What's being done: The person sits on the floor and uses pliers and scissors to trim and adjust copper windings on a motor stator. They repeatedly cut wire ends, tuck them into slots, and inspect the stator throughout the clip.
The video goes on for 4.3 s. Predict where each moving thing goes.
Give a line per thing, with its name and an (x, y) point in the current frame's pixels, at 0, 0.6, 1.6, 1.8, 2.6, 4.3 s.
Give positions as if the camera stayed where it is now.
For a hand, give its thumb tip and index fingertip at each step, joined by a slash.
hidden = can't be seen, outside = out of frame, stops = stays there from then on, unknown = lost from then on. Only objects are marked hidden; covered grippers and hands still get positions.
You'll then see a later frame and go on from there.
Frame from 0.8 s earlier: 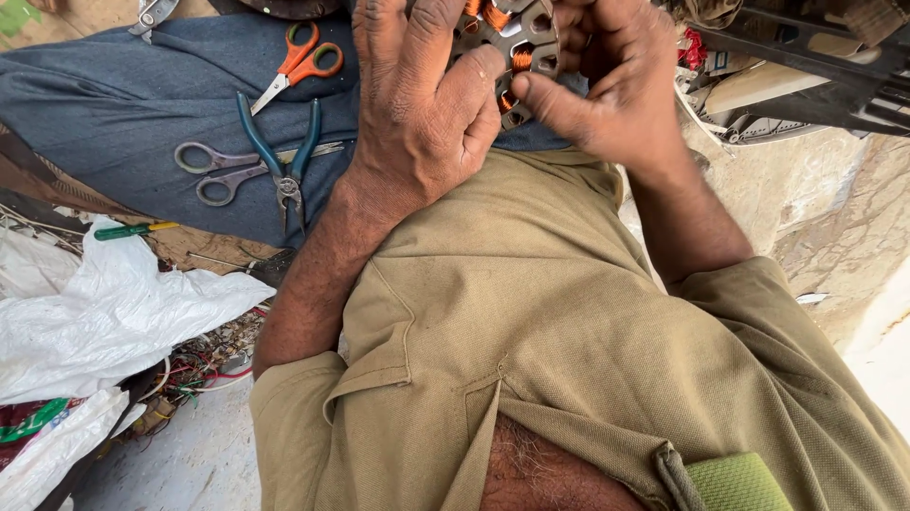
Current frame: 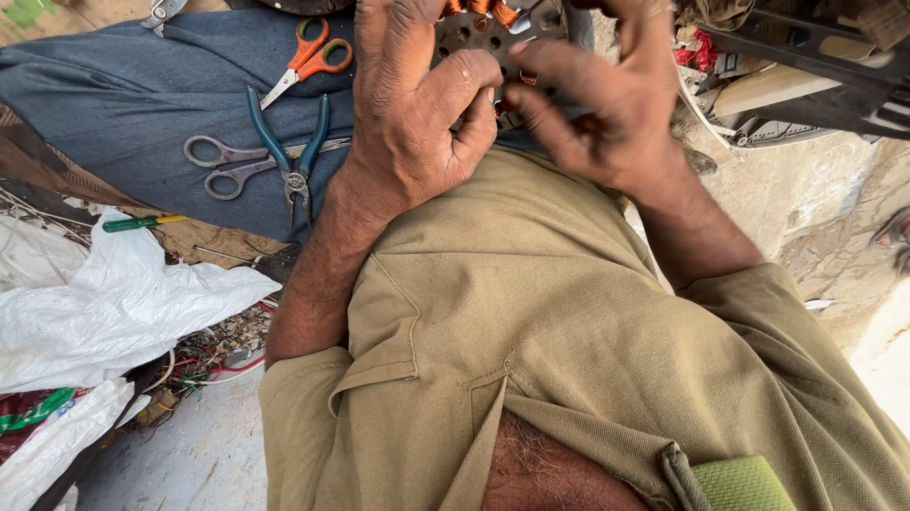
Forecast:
motor stator with copper windings: (495, 60) (489, 62) (467, 47) (472, 42) (498, 46) (322, 185)
left hand: (468, 90)/(479, 65) (476, 38)/(466, 17) (485, 74)/(489, 60) (488, 74)/(490, 62) (496, 77)/(507, 62) unknown
right hand: (516, 94)/(527, 45) (516, 72)/(532, 58) (507, 56)/(515, 55) (531, 36)/(533, 23) (522, 75)/(543, 41) (300, 162)/(264, 86)

